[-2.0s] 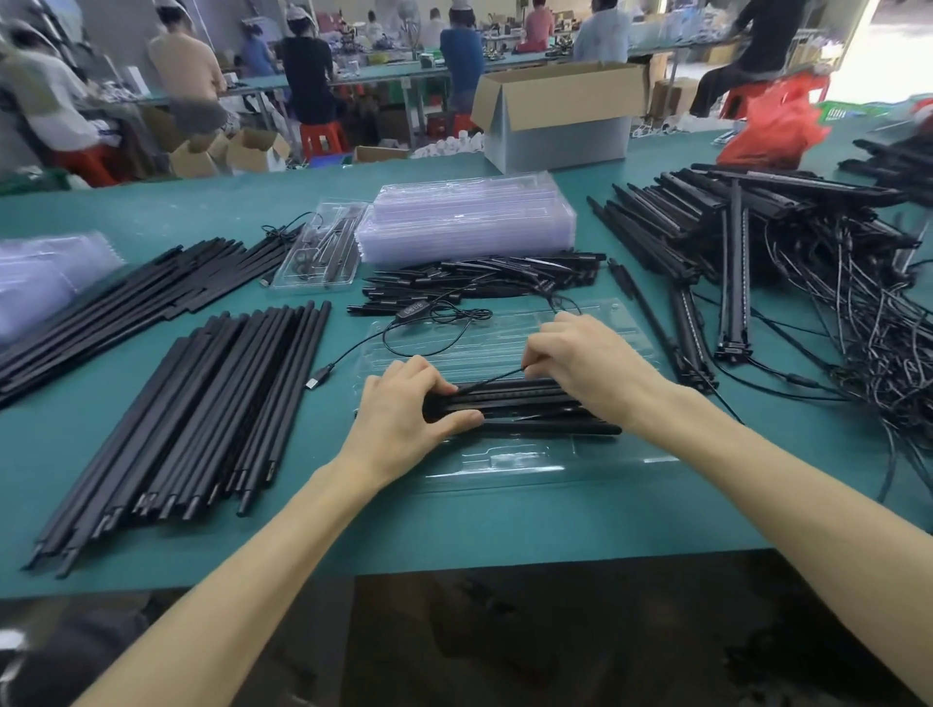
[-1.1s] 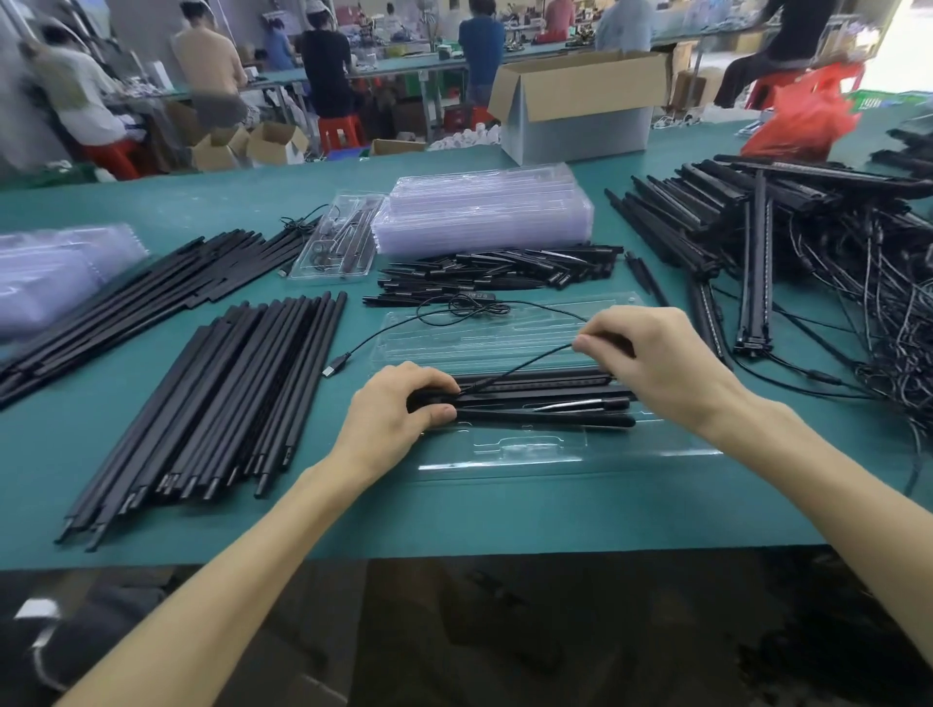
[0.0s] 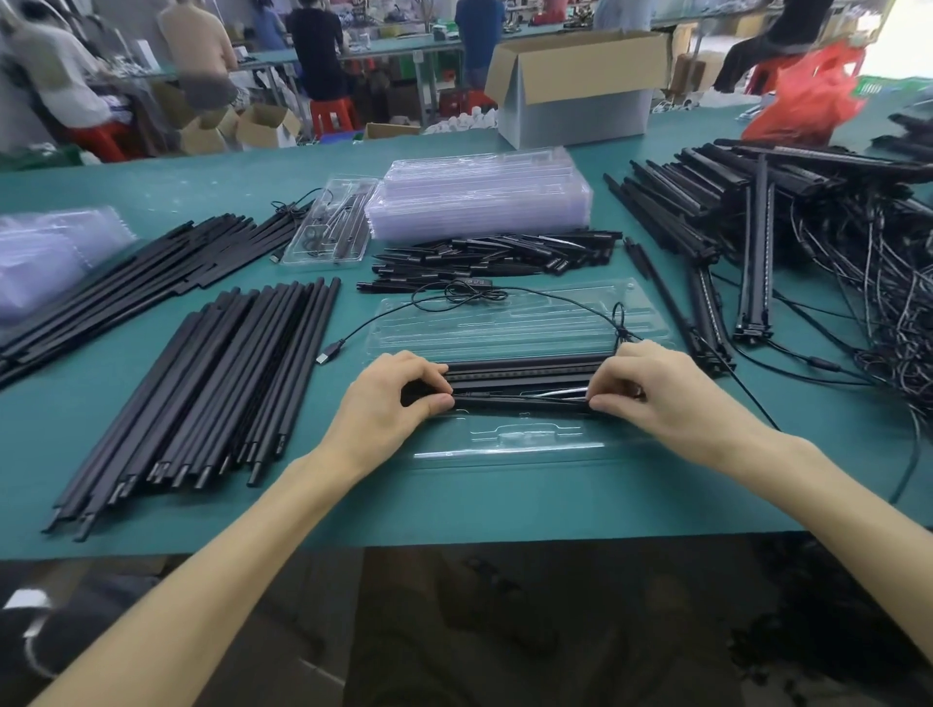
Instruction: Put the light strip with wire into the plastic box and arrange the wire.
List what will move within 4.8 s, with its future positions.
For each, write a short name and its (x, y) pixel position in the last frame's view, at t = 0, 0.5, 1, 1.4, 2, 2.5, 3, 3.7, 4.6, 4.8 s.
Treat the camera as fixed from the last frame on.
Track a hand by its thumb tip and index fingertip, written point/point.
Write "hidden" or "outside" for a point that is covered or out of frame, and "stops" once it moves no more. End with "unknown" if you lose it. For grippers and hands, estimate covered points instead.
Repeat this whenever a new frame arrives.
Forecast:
left hand: (451, 402)/(447, 394) (482, 396)/(460, 397) (548, 380)/(559, 351) (546, 378)/(573, 347) (548, 383)/(575, 352) (548, 384)/(576, 354) (548, 381)/(576, 352) (546, 384)/(573, 354) (479, 367)/(492, 363) (459, 377)/(441, 363)
right hand: (590, 402)/(592, 404) (608, 389)/(590, 404) (611, 391)/(591, 404) (620, 397)/(598, 403) (657, 400)/(622, 409) (581, 291)/(607, 290) (591, 305)/(597, 314) (588, 387)/(608, 395) (536, 360)/(534, 366) (522, 372)/(520, 380)

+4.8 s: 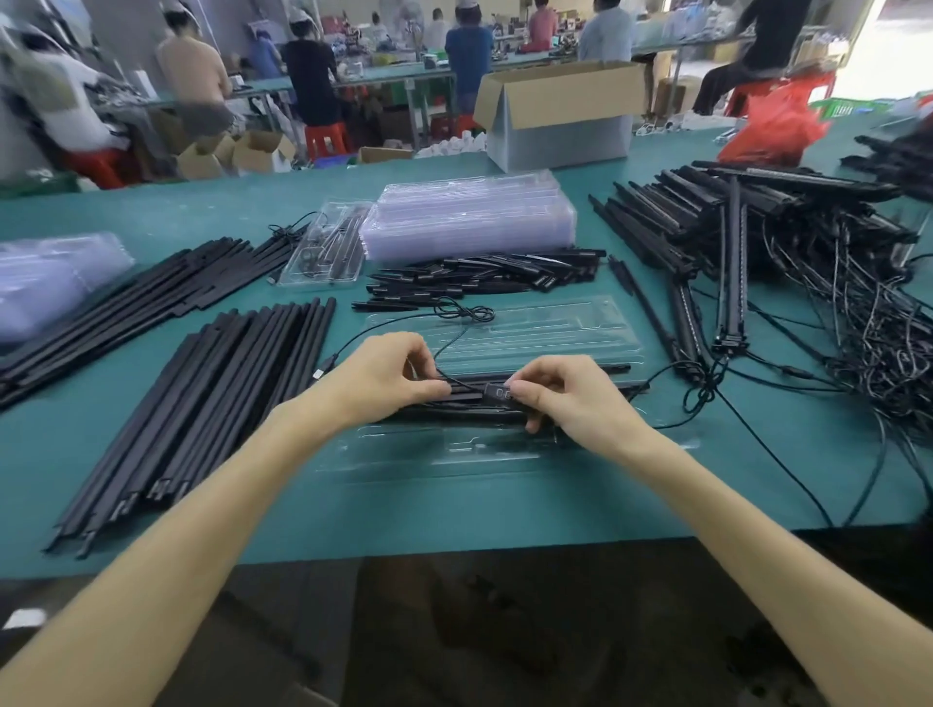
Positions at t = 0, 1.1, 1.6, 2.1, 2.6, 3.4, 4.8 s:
left hand: (451, 391)/(433, 378) (487, 451)/(489, 441) (488, 458)/(482, 439) (500, 433)/(492, 430) (572, 454)/(566, 395) (581, 430)/(583, 405) (573, 424)/(572, 404)
right hand: (511, 385)/(509, 393) (512, 430)/(514, 432) (511, 439)/(520, 438) (537, 430)/(534, 422) (607, 394)/(598, 379) (614, 423)/(621, 427) (638, 380)/(639, 388)

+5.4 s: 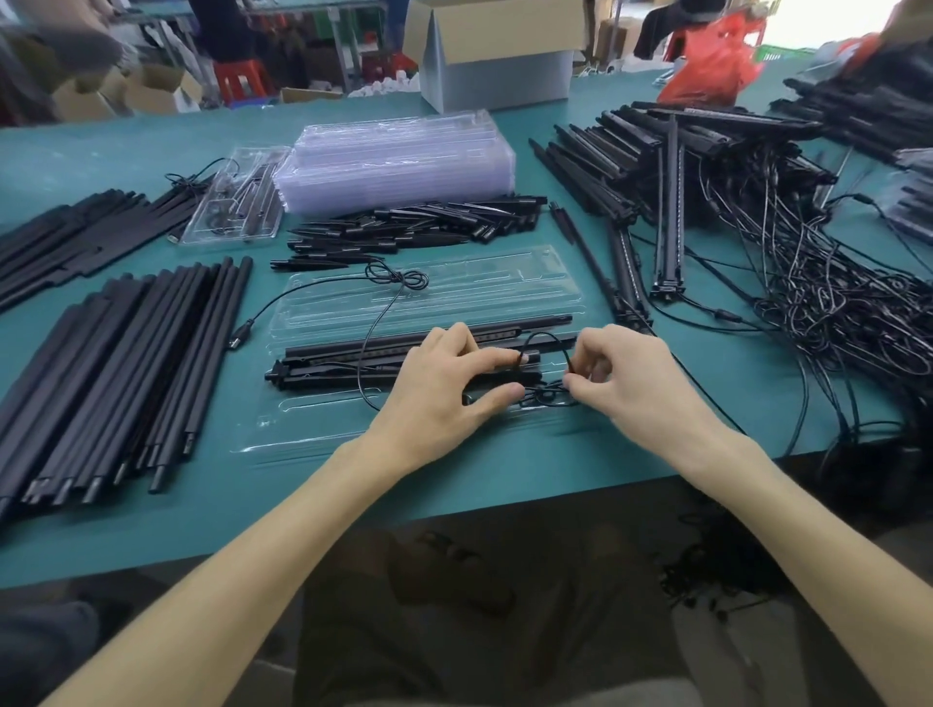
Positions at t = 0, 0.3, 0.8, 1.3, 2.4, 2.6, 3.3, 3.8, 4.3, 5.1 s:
black light strip with wire: (415, 360) (419, 358) (419, 359) (417, 357) (412, 357) (414, 358) (416, 358) (430, 356) (437, 355) (424, 360)
left hand: (522, 383)/(520, 348) (523, 384)/(538, 333) (524, 388)/(548, 361) (524, 384)/(547, 362) (528, 389)/(529, 355) (539, 390)/(529, 363) (554, 390)/(522, 366) (465, 318)/(475, 317) (383, 284)/(377, 288) (192, 389)/(203, 381)
right hand: (566, 381)/(581, 385) (555, 369)/(573, 369) (543, 384)/(574, 406) (549, 387)/(557, 402) (553, 399)/(561, 382) (551, 397)/(564, 379) (545, 380)/(537, 362) (519, 377)/(537, 369) (517, 377)/(537, 371) (519, 387)/(536, 381)

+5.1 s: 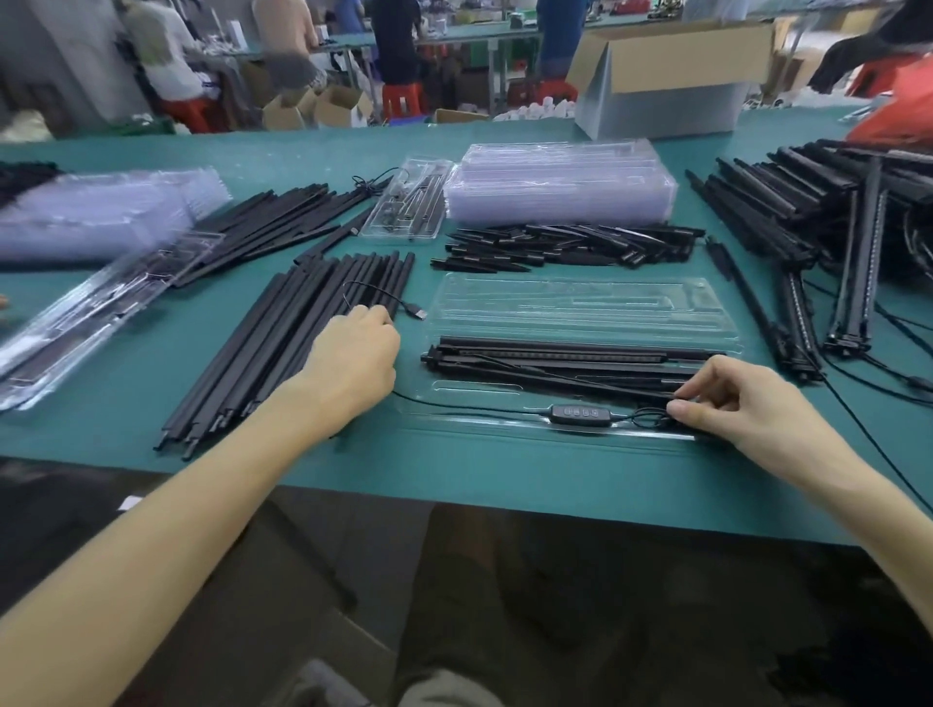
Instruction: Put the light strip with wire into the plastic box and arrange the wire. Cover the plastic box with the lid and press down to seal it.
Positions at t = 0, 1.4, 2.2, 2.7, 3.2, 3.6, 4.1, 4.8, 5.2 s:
clear plastic clamshell box: (580, 364) (584, 345) (588, 321) (591, 338) (590, 341) (589, 342) (582, 342) stops
black light strip with wire: (571, 366) (581, 357) (576, 331) (582, 342) (582, 341) (581, 341) (575, 340) stops
left hand: (370, 353)/(376, 348) (545, 275)/(533, 264) (571, 207)/(547, 214) (592, 301)/(586, 309) (594, 328)/(611, 304) (594, 332)/(614, 302) (596, 331)/(613, 300) (594, 333)/(612, 303) (595, 337)/(617, 307)
right hand: (664, 409)/(684, 407) (662, 397)/(685, 396) (657, 359)/(672, 363) (657, 357)/(670, 364) (673, 421)/(673, 368) (716, 422)/(699, 394) (721, 376)/(719, 360) (746, 371)/(764, 385) (733, 380)/(733, 397)

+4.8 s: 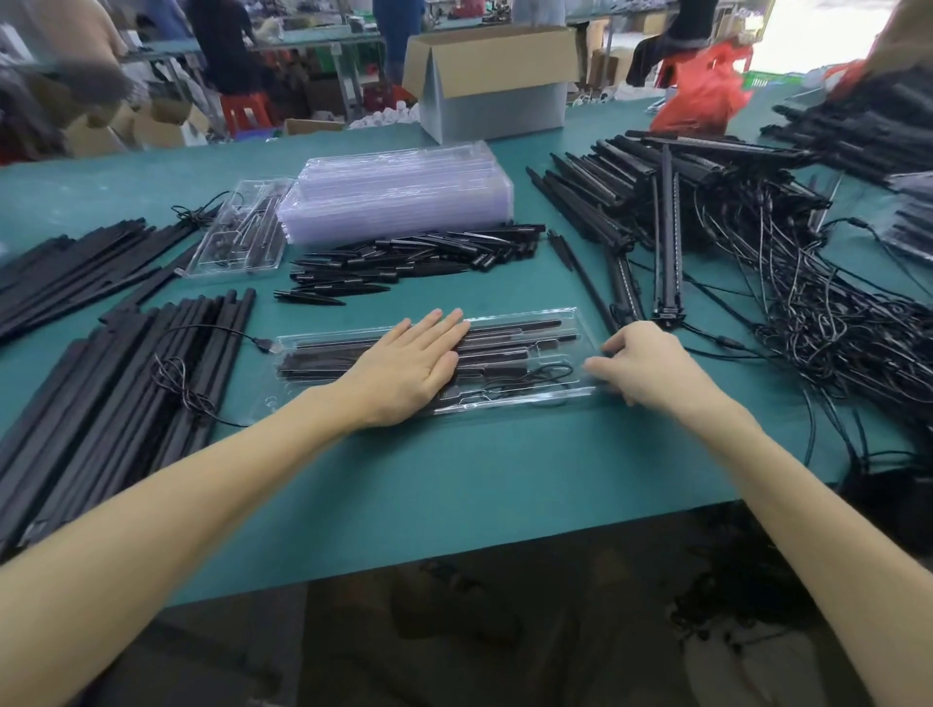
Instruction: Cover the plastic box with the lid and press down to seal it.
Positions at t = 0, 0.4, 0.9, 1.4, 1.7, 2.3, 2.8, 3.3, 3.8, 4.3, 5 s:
right hand: (591, 363)/(609, 373) (581, 376)/(584, 391) (582, 377)/(579, 390) (583, 380)/(581, 390) (582, 381)/(582, 390) (583, 383)/(581, 391) (580, 377)/(578, 392) (582, 385)/(580, 392) (583, 388)/(582, 392) (580, 387)/(577, 393) (578, 381)/(577, 391)

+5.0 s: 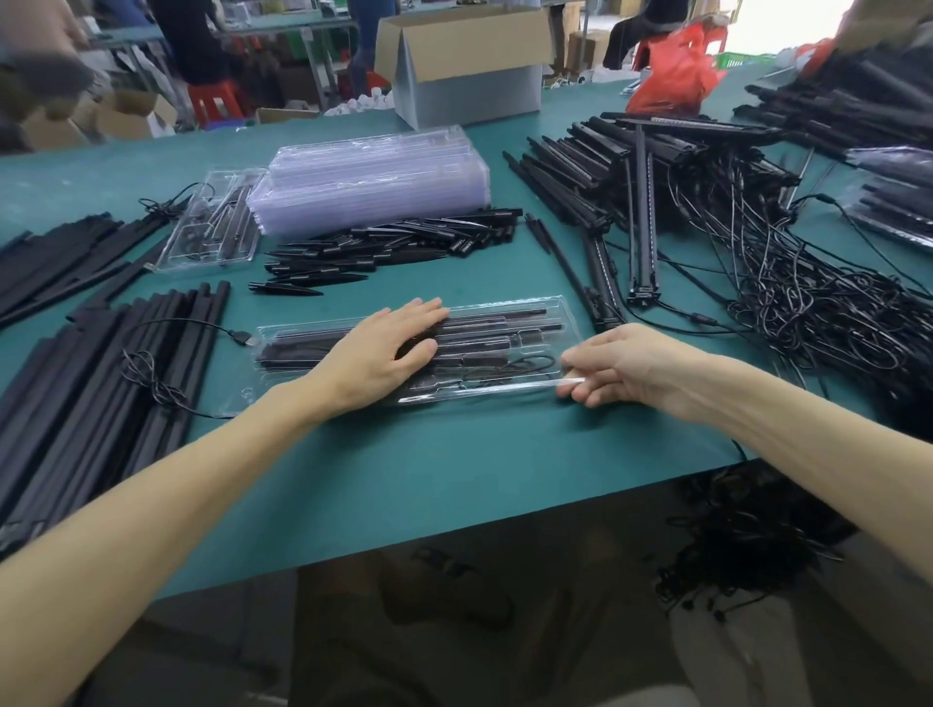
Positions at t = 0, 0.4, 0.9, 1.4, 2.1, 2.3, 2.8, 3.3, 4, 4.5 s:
clear plastic clamshell box: (413, 353) (412, 349) (416, 346) (421, 339) (428, 349) (427, 348) (429, 338) (430, 310) (428, 307) (427, 302)
black light strip with wire: (410, 348) (409, 345) (413, 340) (421, 337) (424, 343) (423, 342) (427, 340) (428, 313) stops
left hand: (430, 342)/(446, 311) (378, 362)/(388, 352) (392, 388)/(391, 367) (394, 338)/(392, 355) (389, 356)/(392, 368) (390, 356)/(393, 369) (401, 345)/(394, 343) (412, 322)/(405, 307) (405, 312)/(407, 290) (409, 302)/(405, 286)
right hand: (561, 360)/(560, 369) (562, 354)/(567, 365) (568, 328)/(578, 329) (567, 322)/(591, 311) (468, 353)/(451, 362) (461, 354)/(451, 362) (453, 333)/(450, 337) (440, 316)/(443, 296) (445, 302)/(446, 287) (443, 294)/(450, 283)

